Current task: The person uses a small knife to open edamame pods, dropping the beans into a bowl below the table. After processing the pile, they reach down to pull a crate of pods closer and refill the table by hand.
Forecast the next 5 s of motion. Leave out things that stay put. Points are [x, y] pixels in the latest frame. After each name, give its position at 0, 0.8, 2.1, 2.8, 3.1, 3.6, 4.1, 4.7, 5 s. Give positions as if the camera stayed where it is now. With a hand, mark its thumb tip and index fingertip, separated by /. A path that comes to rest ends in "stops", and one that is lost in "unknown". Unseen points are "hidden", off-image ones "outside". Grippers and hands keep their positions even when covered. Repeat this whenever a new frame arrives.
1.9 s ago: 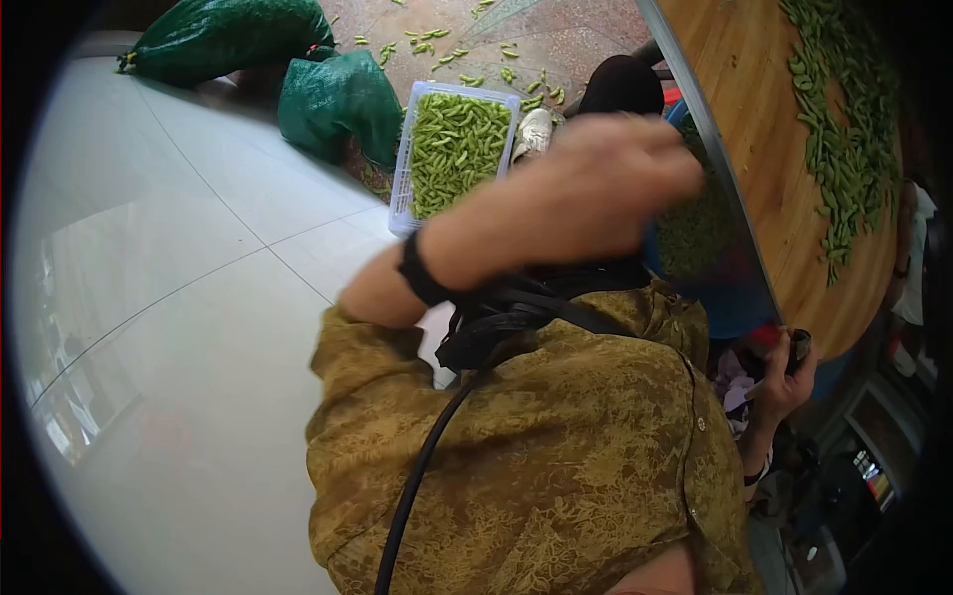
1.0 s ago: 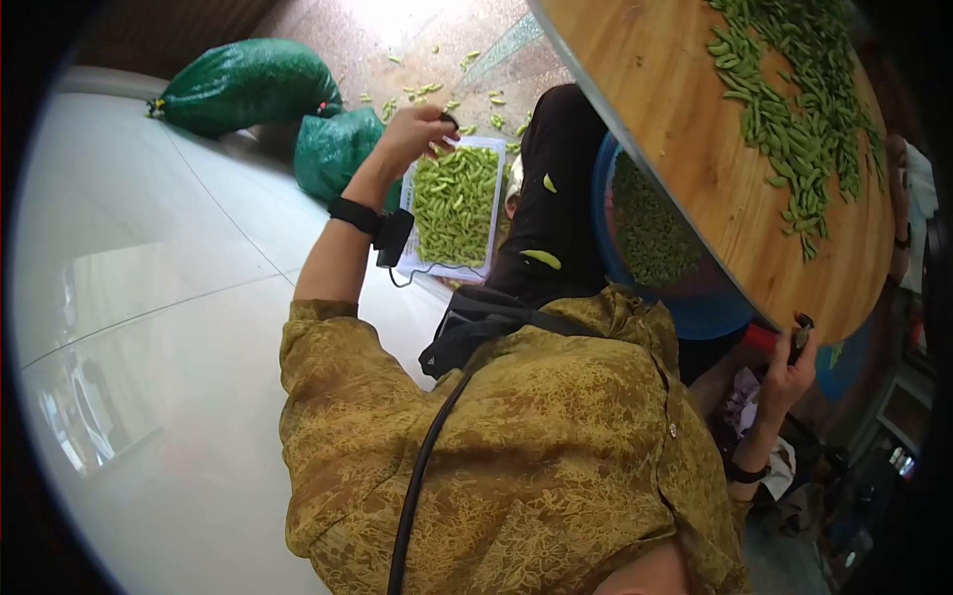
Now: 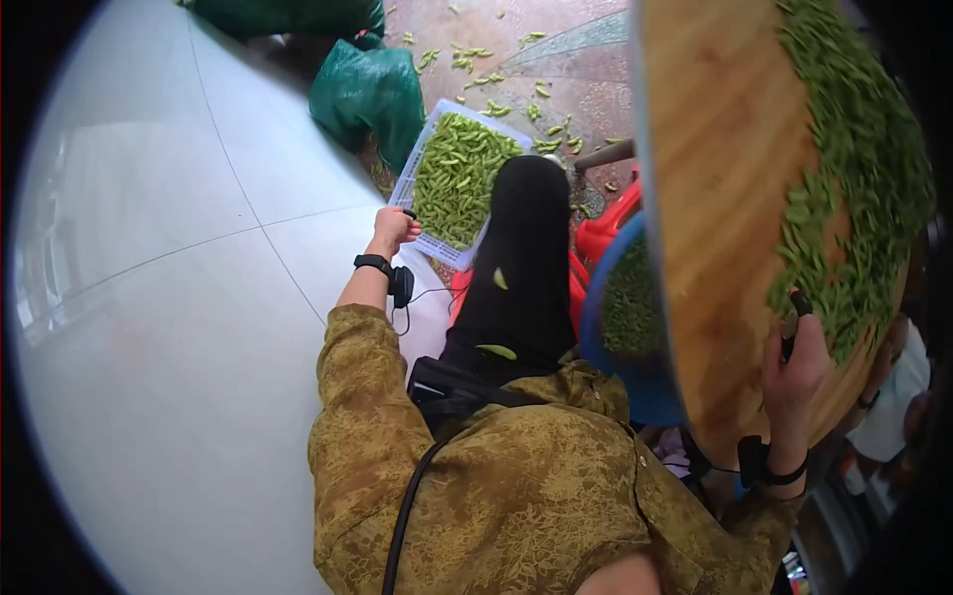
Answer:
small knife with cream handle: [789, 330] hidden hidden [799, 456] [776, 466] [818, 404] [783, 432] [695, 498] [688, 490]
white plastic crate of pods: [459, 181] [477, 197] [463, 203] [483, 265] stops
left hand: [410, 219]/[413, 214] [428, 225]/[417, 226] [429, 213]/[432, 216] [637, 299]/[646, 288] [644, 344]/[654, 339] [811, 311]/[822, 316] [789, 320]/[798, 320] [793, 332]/[797, 320] [793, 337]/[800, 328]
right hand: [782, 326]/[794, 304] [704, 134]/[720, 112] [757, 176]/[769, 156] [798, 448]/[830, 431] [771, 461]/[790, 443] [829, 378]/[821, 369] [797, 407]/[802, 379] [728, 483]/[746, 455] [726, 477]/[744, 447]

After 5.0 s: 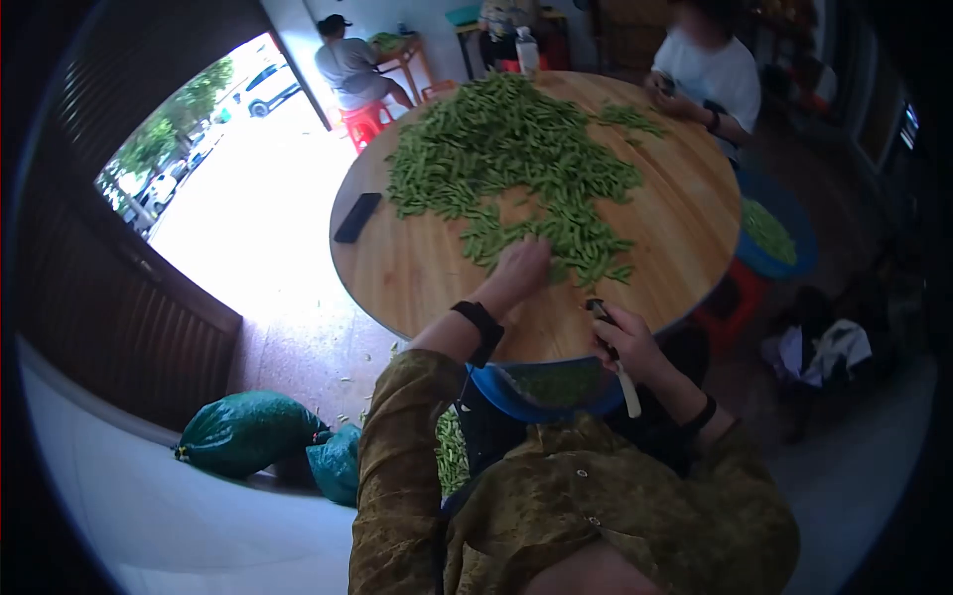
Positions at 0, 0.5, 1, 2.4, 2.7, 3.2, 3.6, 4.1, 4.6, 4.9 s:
small knife with cream handle: [616, 361] [628, 372] [641, 374] [607, 368] [604, 367] [606, 376] [603, 383] [597, 387] [593, 377] [571, 345]
green edamame pod: hidden [604, 323] [615, 324] [575, 324] [576, 327] [565, 330] [561, 333] stops
left hand: [543, 262]/[537, 256] [597, 327]/[595, 315] [616, 334]/[617, 326] [568, 325]/[565, 323] [568, 335]/[570, 325] [563, 333]/[562, 325] [556, 343]/[557, 338] [551, 344]/[555, 336] [548, 332]/[554, 321] [556, 334]/[555, 334]
right hand: [598, 327]/[584, 311] [613, 335]/[608, 339] [629, 344]/[615, 338] [584, 334]/[580, 334] [584, 331]/[584, 338] [576, 340]/[577, 346] [574, 346]/[565, 350] [577, 346]/[555, 336] [576, 339]/[556, 331] [567, 351]/[567, 340]

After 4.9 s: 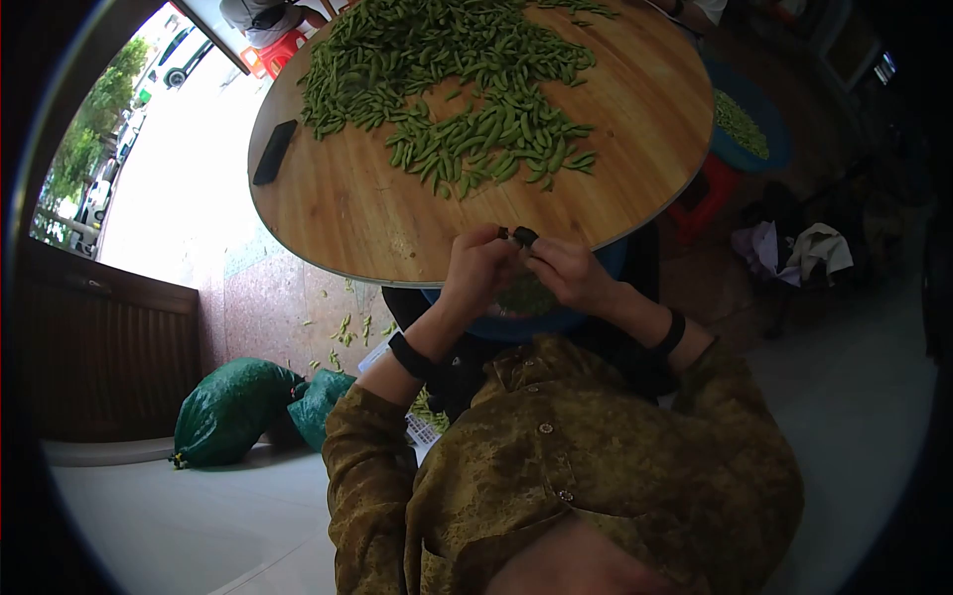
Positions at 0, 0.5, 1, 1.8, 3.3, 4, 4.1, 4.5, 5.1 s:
small knife with cream handle: [533, 256] [559, 287] [564, 292] [567, 298] [566, 302] [581, 310] [580, 311] [553, 258] [540, 278]
green edamame pod: hidden hidden hidden hidden [518, 241] [525, 245] [521, 245] [523, 254] [526, 289]
left hand: [513, 245]/[512, 244] [407, 330]/[411, 323] [511, 339]/[509, 328] [451, 162]/[441, 160] [513, 256]/[508, 245] [512, 258]/[507, 251] [513, 263]/[494, 268] [519, 272]/[509, 283] [520, 306]/[516, 305]
right hand: [529, 263]/[528, 250] [552, 301]/[552, 279] [558, 313]/[565, 301] [565, 320]/[569, 303] [542, 262]/[510, 239] [549, 253]/[521, 245] [550, 257]/[523, 251] [531, 269]/[537, 243] [532, 291]/[536, 270]

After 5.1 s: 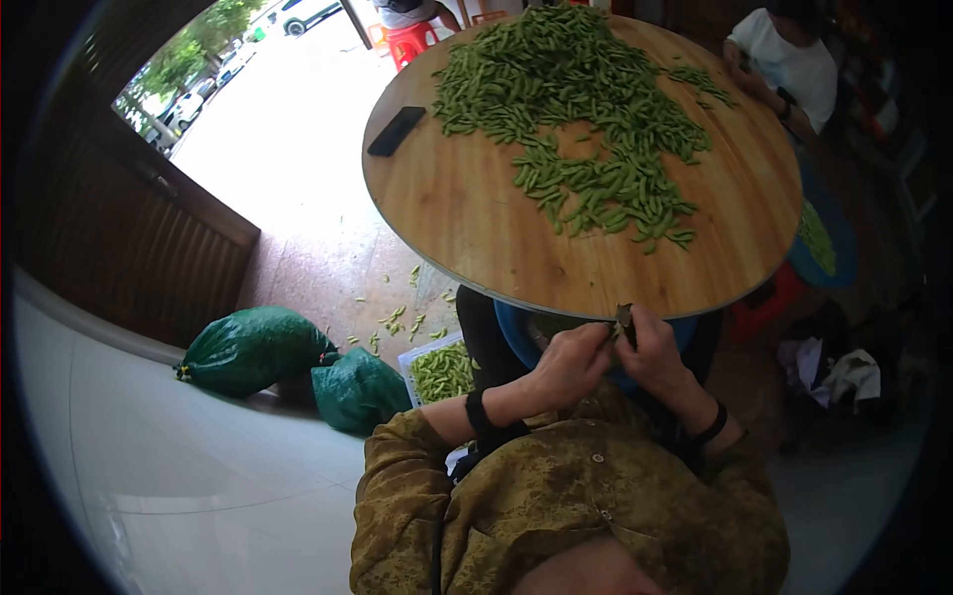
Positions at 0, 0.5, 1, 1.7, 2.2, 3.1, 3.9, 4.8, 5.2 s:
small knife with cream handle: [627, 327] [612, 340] [637, 326] [649, 334] [647, 356] [646, 358] [643, 343] [639, 334] [650, 345]
green edamame pod: hidden hidden hidden hidden [582, 244] [616, 298] [623, 312] hidden hidden
left hand: [605, 346]/[602, 344] [606, 330]/[604, 330] [608, 344]/[602, 333] [560, 226]/[554, 216] [583, 244]/[585, 246] [609, 299]/[614, 293] [610, 303]/[610, 308] [556, 205]/[543, 201] [572, 239]/[561, 236]
right hand: [616, 337]/[626, 320] [609, 347]/[618, 333] [625, 327]/[629, 317] [635, 341]/[642, 326] [633, 312]/[615, 304] [634, 318]/[613, 290] [621, 330]/[618, 311] [618, 338]/[622, 324] [640, 311]/[627, 280]

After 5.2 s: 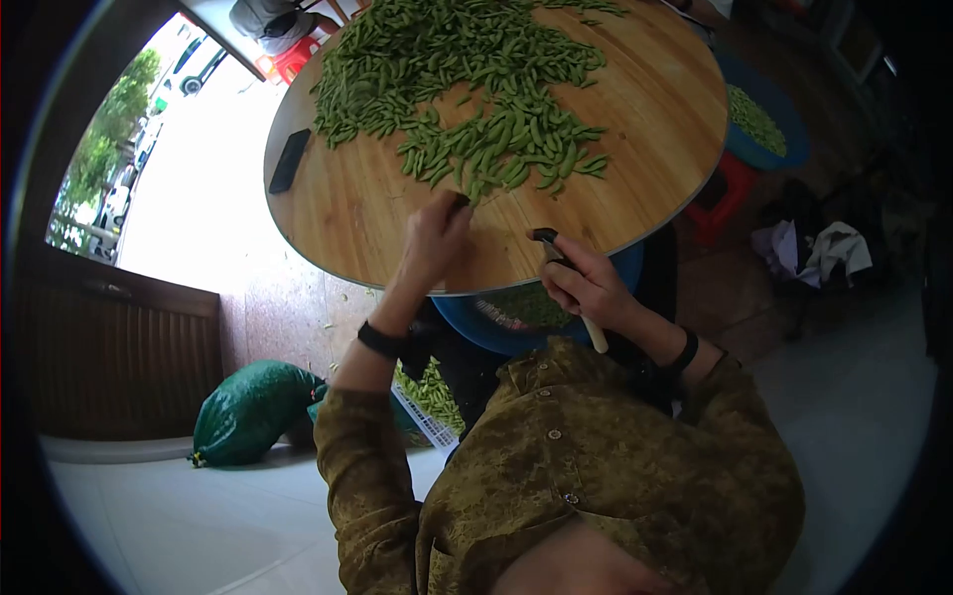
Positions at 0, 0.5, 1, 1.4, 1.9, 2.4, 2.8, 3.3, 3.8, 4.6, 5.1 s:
small knife with cream handle: [578, 300] [576, 312] [570, 310] [578, 303] [580, 296] [559, 292] [584, 297] [571, 298] [577, 308] [589, 313] [589, 310]
green edamame pod: [471, 201] [525, 253] [527, 253] [537, 271] [545, 269] hidden hidden hidden hidden hidden hidden
green edamame pod: hidden hidden hidden hidden hidden hidden hidden [502, 217] [527, 238] [536, 252] [535, 254]
left hand: [465, 212]/[455, 213] [512, 256]/[520, 261] [514, 253]/[521, 247] [519, 253]/[533, 253] [529, 268]/[533, 281] [401, 227]/[403, 225] [416, 164]/[410, 161] [488, 229]/[485, 227] [516, 254]/[516, 242] [530, 268]/[517, 257] [517, 262]/[530, 269]
right hand: [553, 268]/[531, 239] [552, 274]/[522, 248] [548, 276]/[524, 246] [561, 288]/[537, 254] [551, 281]/[548, 271] [543, 307]/[541, 286] [556, 293]/[548, 277] [548, 253]/[521, 234] [552, 268]/[519, 241] [561, 262]/[540, 262] [565, 264]/[553, 274]

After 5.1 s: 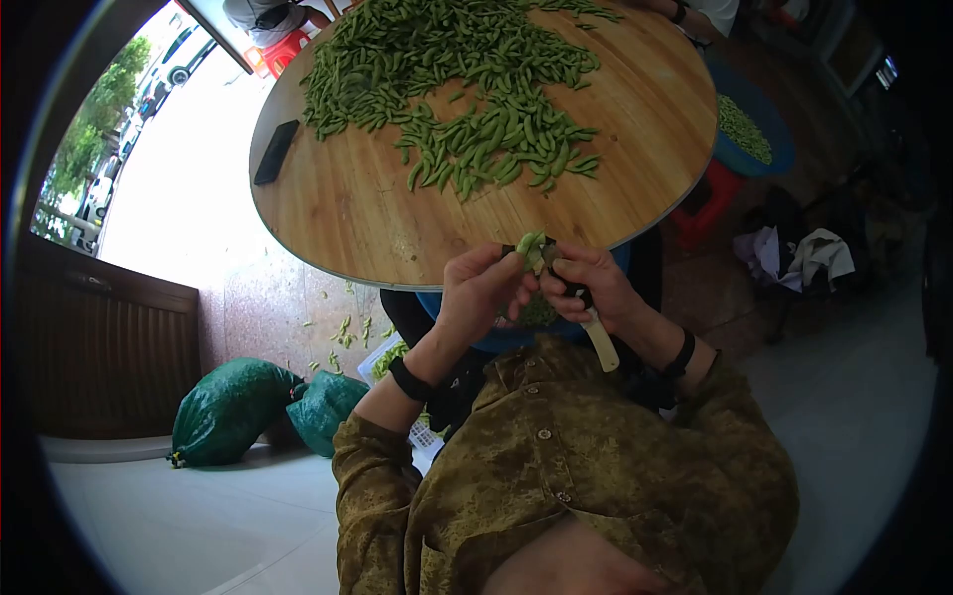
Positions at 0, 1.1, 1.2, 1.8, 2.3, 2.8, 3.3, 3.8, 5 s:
small knife with cream handle: [584, 305] [557, 289] [556, 289] [554, 276] [558, 271] [552, 279] [559, 281] [562, 289] [575, 311]
green edamame pod: [530, 248] [540, 294] [540, 294] [538, 287] [542, 288] [536, 297] [491, 313] hidden hidden
green edamame pod: hidden hidden hidden hidden hidden hidden hidden [412, 177] [519, 248]
left hand: [512, 256]/[524, 264] [535, 313]/[527, 310] [537, 310]/[532, 307] [528, 304]/[530, 285] [526, 297]/[525, 282] [526, 296]/[527, 285] [464, 317]/[468, 314] [408, 190]/[403, 181] [506, 256]/[511, 247]
right hand: [560, 259]/[548, 269] [548, 306]/[554, 281] [548, 306]/[554, 282] [543, 292]/[547, 268] [549, 284]/[552, 263] [539, 299]/[545, 265] [549, 292]/[553, 278] [537, 296]/[541, 283] [547, 268]/[516, 256]

